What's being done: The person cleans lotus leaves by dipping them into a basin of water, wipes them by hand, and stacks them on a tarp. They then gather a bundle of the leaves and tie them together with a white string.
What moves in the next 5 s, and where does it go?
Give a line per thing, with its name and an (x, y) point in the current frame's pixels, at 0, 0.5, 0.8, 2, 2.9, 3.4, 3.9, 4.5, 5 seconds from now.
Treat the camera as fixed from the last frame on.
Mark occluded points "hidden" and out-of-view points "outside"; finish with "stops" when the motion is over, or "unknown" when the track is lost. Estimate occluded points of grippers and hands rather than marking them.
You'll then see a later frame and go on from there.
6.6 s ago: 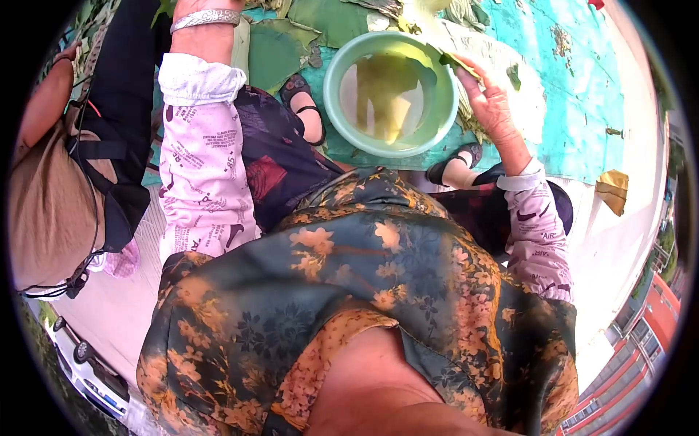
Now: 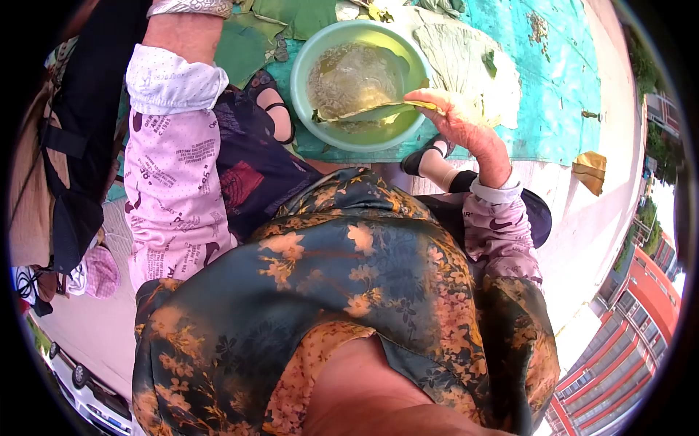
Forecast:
green lotus leaf: hidden (478, 37) (520, 17) hidden hidden hidden hidden hidden hidden

